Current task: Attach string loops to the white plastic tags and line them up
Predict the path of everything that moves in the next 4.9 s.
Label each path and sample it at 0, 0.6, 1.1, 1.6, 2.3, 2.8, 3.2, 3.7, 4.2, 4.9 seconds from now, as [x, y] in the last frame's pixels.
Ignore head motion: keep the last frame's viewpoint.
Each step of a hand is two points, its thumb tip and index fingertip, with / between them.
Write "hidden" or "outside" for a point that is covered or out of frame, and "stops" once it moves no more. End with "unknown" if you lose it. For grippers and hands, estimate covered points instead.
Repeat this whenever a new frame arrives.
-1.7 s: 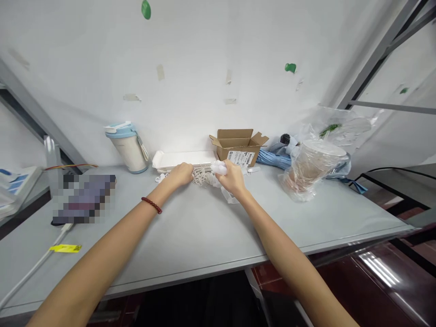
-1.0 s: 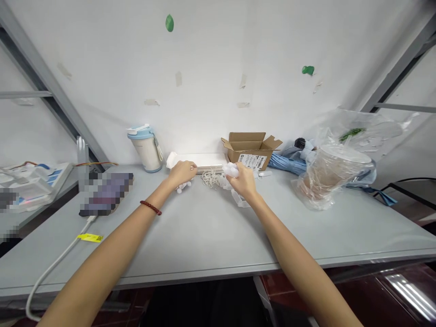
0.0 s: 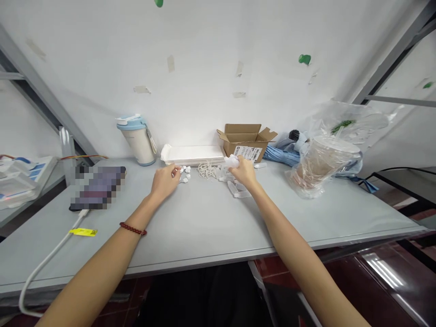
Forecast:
bunch of translucent tubes with white caps and strings: [260, 165] [260, 165] [260, 165] [260, 165] [252, 165] [255, 164] [265, 163] [253, 173] [261, 162] [206, 179]
left hand: [179, 171]/[181, 170] [186, 172]/[189, 171] [188, 175]/[191, 174] [189, 176]/[193, 176] [190, 177]/[194, 176] [190, 178]/[193, 177] [190, 177]/[193, 176] [191, 177]/[195, 176] [194, 179]/[198, 179] [208, 183]/[203, 183]
right hand: [232, 169]/[233, 163] [236, 166]/[244, 160] [267, 171]/[260, 164] [262, 169]/[257, 164] [253, 167]/[249, 163] [253, 167]/[254, 166] [256, 165]/[261, 165] [259, 178]/[252, 176] [262, 168]/[263, 169] [202, 187]/[203, 186]

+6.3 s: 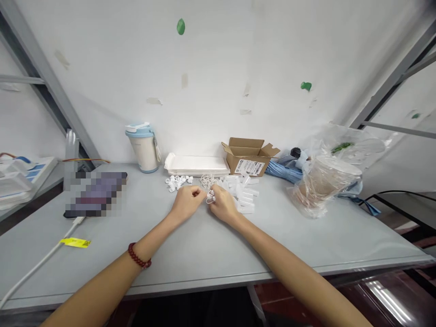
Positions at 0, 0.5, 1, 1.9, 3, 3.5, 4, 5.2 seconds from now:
left hand: [203, 194]/[199, 202] [198, 183]/[197, 192] [210, 193]/[208, 197] [204, 185]/[201, 193] [208, 190]/[205, 197] [204, 187]/[202, 192] [198, 183]/[196, 186] [207, 200]/[205, 202]

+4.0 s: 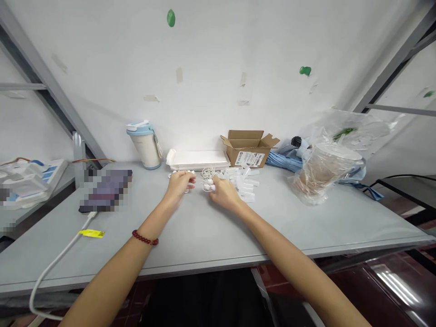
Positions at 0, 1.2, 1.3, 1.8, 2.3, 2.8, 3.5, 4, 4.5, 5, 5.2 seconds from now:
left hand: [198, 177]/[197, 180] [209, 192]/[206, 195] [209, 191]/[206, 195] [211, 191]/[207, 193] [209, 188]/[200, 196] [207, 181]/[203, 191] [206, 187]/[204, 193] [193, 171]/[192, 178] [207, 186]/[203, 192] [208, 187]/[198, 194] [207, 185]/[199, 193]

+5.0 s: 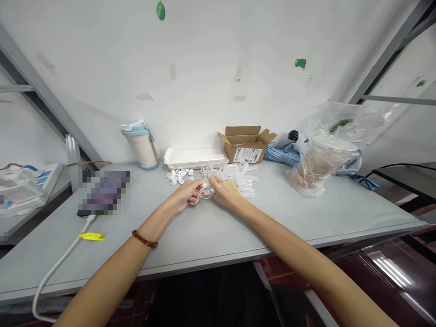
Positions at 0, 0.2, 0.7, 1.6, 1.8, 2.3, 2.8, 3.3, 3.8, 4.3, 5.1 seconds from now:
left hand: [207, 184]/[198, 191] [206, 182]/[198, 190] [206, 182]/[197, 192] [205, 180]/[195, 193] [208, 183]/[200, 192] [189, 174]/[193, 174] [213, 191]/[216, 186] [208, 189]/[209, 186] [211, 181]/[206, 194] stops

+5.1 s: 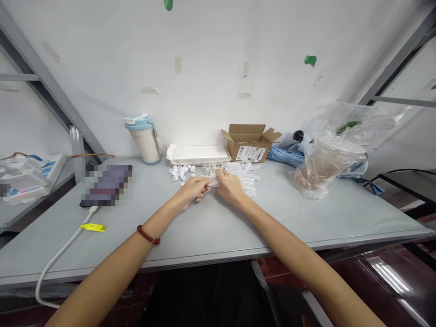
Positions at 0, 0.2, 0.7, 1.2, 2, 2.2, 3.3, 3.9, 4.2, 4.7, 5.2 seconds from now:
bunch of translucent tubes with white caps and strings: [214, 183] [215, 180] [216, 179] [216, 179] [213, 183] [217, 180] [217, 175] [223, 170] [230, 164] [235, 165] [236, 167]
small white plastic cap: hidden [196, 183] [186, 185] stops
left hand: [214, 180]/[206, 189] [204, 175]/[199, 183] [185, 175]/[185, 172] [185, 177]/[190, 172] [206, 185]/[207, 188] [211, 183]/[205, 193] [207, 169]/[201, 184] [180, 162]/[187, 174] [186, 164]/[188, 169] [189, 174]/[192, 176] [181, 173]/[182, 176]
right hand: [221, 182]/[216, 177] [225, 180]/[219, 175] [224, 180]/[220, 175] [224, 182]/[220, 175] [220, 184]/[214, 178] [224, 181]/[216, 176] [214, 180]/[217, 175] [219, 173]/[223, 170] [225, 166]/[231, 163] [231, 168]/[236, 164] [233, 168]/[237, 163]

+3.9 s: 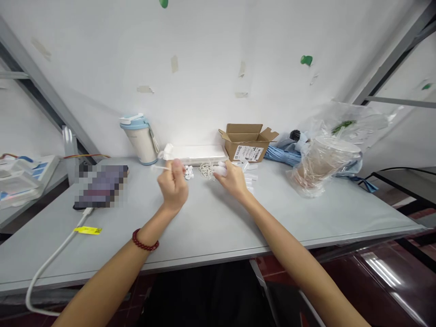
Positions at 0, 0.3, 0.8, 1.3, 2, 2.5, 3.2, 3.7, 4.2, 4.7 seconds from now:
bunch of translucent tubes with white caps and strings: [220, 170] [227, 163] [233, 165] [233, 167] hidden hidden hidden hidden hidden hidden
small white plastic cap: [184, 186] [184, 186] [184, 186] [184, 186] [184, 186] [184, 172] hidden hidden hidden hidden
single translucent plastic tube: hidden hidden hidden hidden [215, 177] [211, 183] [212, 178] [208, 179] [205, 180] [204, 179]
left hand: [176, 162]/[183, 174] [183, 164]/[185, 169] [187, 174]/[189, 176] [178, 174]/[179, 176] [187, 191]/[188, 188] [190, 178]/[189, 175] [196, 173]/[195, 176] [201, 172]/[199, 177] [203, 174]/[204, 178] [205, 178]/[203, 178]
right hand: [216, 173]/[220, 170] [222, 165]/[228, 163] [229, 167]/[234, 163] [231, 168]/[234, 162] [206, 181]/[217, 178] [201, 190]/[212, 182] [204, 183]/[213, 177] [206, 181]/[209, 183] [205, 183]/[206, 181] [204, 183]/[203, 180]

